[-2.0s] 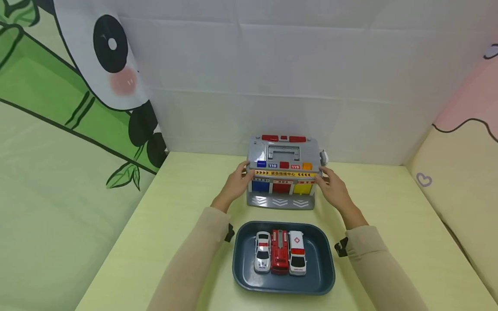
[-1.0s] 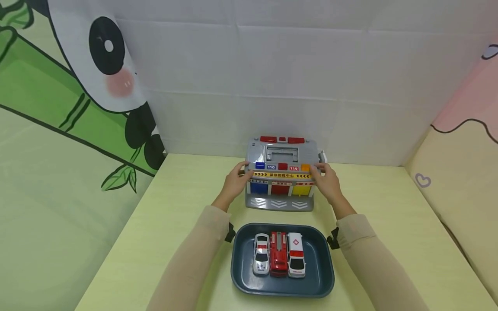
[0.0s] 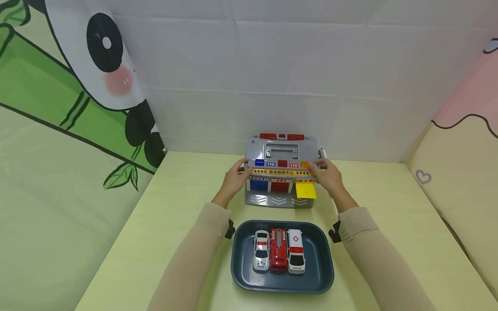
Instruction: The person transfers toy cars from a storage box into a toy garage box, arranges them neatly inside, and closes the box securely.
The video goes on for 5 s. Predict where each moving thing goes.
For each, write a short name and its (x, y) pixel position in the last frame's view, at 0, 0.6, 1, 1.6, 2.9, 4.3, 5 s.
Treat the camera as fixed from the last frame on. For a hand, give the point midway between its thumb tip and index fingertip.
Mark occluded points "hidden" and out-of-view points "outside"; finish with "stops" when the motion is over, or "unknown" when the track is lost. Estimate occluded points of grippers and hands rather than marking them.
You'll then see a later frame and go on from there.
right hand: (304, 164) (305, 163) (311, 165) (317, 171) (305, 209) (292, 234) (290, 238)

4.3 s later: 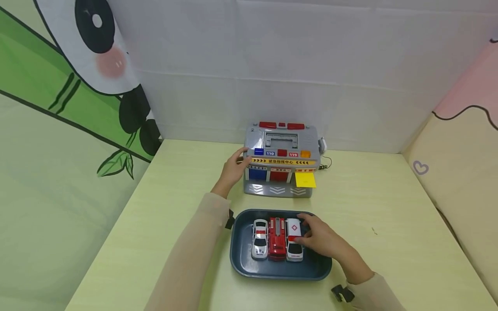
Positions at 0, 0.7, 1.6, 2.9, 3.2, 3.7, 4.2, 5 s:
white toy ambulance: (294, 239) (294, 239) (295, 238) (310, 226) (317, 221) (324, 213) (330, 202) (321, 198)
right hand: (288, 228) (286, 231) (286, 231) (301, 217) (309, 210) (317, 202) (323, 193) (314, 189)

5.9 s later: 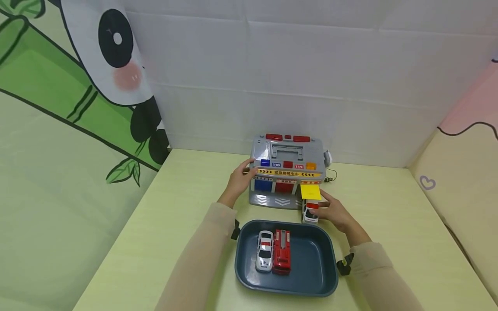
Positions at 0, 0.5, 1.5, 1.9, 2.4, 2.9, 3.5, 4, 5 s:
right hand: (307, 199) (303, 197) (307, 197) (307, 197) (307, 197) (310, 193) (316, 183) (313, 178) (307, 176)

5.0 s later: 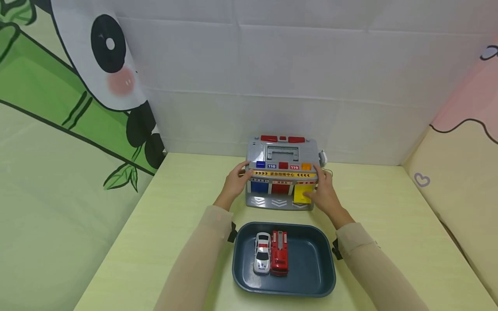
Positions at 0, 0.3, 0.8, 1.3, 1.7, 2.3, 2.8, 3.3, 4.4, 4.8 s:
yellow toy garage door: (303, 194) (303, 189) (305, 180) (304, 184) (300, 194) (297, 199) (300, 190) hidden (303, 189) (303, 189)
right hand: (302, 178) (302, 174) (304, 166) (305, 171) (302, 180) (299, 185) (297, 175) (293, 165) (287, 168) (288, 167)

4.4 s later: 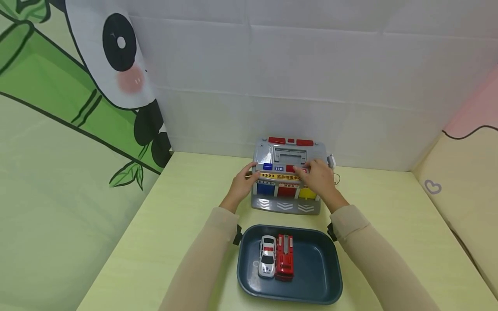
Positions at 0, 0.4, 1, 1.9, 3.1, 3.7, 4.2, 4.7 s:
right hand: (292, 168) (293, 167) (292, 168) (294, 166) (301, 168) (298, 182) (297, 200) (293, 213)

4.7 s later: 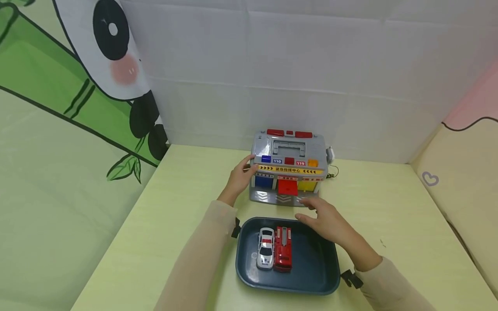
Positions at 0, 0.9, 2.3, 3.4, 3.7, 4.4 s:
red toy fire truck: (283, 249) (283, 249) (283, 248) (288, 245) (289, 244) (291, 241)
right hand: (290, 208) (282, 231) (276, 245) (280, 242) (280, 241) (283, 236)

